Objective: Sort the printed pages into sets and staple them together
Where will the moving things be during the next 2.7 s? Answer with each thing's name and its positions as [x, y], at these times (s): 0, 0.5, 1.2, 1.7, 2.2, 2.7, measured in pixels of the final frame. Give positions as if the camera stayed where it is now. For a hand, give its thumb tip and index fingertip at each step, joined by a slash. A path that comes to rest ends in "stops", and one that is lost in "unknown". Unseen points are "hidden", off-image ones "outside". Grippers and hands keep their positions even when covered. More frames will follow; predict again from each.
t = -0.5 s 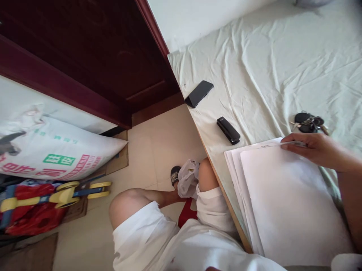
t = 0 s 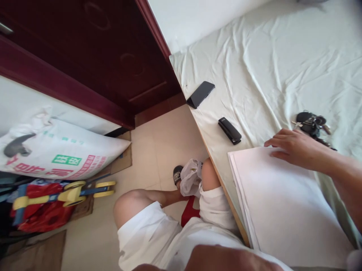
stack of printed white pages: [286, 205] [286, 207] [331, 233] [319, 207] [320, 196] [320, 196]
bitten yellow fruit: hidden [209, 237] [236, 210] [254, 230] [268, 232] [298, 236]
right hand: [270, 150]/[265, 149] [291, 151]/[283, 153] [325, 162]/[316, 163] [310, 142]/[302, 143] [312, 186]/[295, 153] [289, 253]/[301, 211]

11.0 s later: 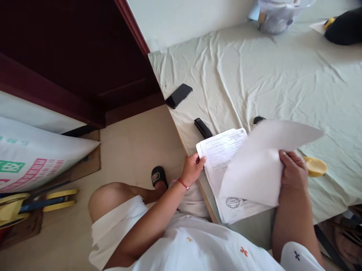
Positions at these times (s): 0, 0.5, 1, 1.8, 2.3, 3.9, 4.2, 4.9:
stack of printed white pages: [246, 172] [236, 176] [235, 173] [238, 174] [236, 175] [236, 175] [239, 180] [237, 175]
left hand: [208, 156]/[207, 159] [208, 163]/[209, 160] [204, 158]/[201, 150] [209, 157]/[208, 158] [208, 164]/[208, 155] [205, 158]/[207, 153] [207, 161]/[207, 156] [206, 159]/[206, 159]
right hand: [277, 151]/[278, 154] [254, 154]/[255, 155] [252, 157]/[254, 152] [257, 154]/[256, 154] [253, 158]/[253, 152] [273, 153]/[275, 153] [254, 156]/[259, 156] [252, 158]/[254, 154]

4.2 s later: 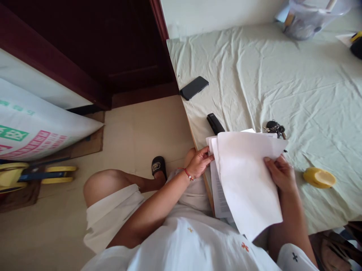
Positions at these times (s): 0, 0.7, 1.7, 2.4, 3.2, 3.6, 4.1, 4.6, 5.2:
stack of printed white pages: [247, 181] [244, 175] [243, 173] [242, 167] stops
left hand: [218, 157]/[217, 153] [216, 155]/[215, 155] [214, 150]/[216, 146] [207, 149]/[208, 148] stops
right hand: [263, 159]/[268, 160] [261, 161]/[262, 157] [263, 158]/[264, 159] [264, 148]/[265, 144] [264, 149]/[262, 142] [263, 150]/[261, 145] [261, 151]/[259, 146] [261, 151]/[260, 146] [266, 149]/[265, 146]

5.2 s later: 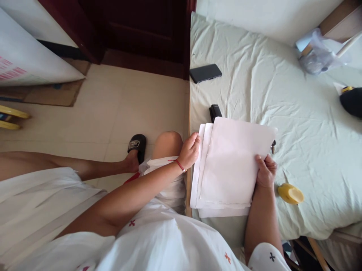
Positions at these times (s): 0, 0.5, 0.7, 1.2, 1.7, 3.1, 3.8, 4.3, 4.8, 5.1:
stack of printed white pages: [228, 166] [227, 166] [226, 166] [227, 166] [226, 168] [260, 178] [230, 178] [230, 180] stops
left hand: [203, 135]/[202, 140] [201, 135]/[202, 142] [201, 135]/[202, 142] [203, 136]/[202, 142] [202, 137]/[202, 143] [214, 155]/[216, 160] [203, 136]/[206, 135] [213, 139]/[207, 138] [216, 148]/[217, 139] [215, 149]/[216, 139]
right hand: [256, 156]/[255, 154] [255, 156]/[254, 155] [254, 156]/[253, 155] [254, 155]/[253, 158] [254, 158]/[253, 162] [284, 177]/[288, 177] [245, 166]/[245, 170] [242, 168]/[244, 171] [241, 167]/[244, 170] [254, 169]/[255, 164]

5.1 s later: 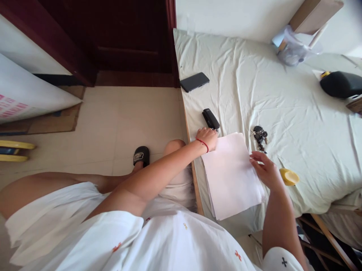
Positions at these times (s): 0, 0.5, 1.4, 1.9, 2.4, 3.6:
stack of printed white pages: [231, 175] [230, 176] [229, 179] [233, 176] [242, 162] [248, 153]
left hand: [213, 148]/[213, 139] [213, 145]/[215, 139] [213, 150]/[215, 142] [218, 153]/[220, 127] [206, 141]/[206, 139] [209, 152]/[203, 149]
right hand: [250, 160]/[251, 156] [252, 185]/[258, 180] [249, 182]/[252, 178] [255, 180]/[260, 185] [276, 183]/[279, 170] [260, 168]/[263, 162]

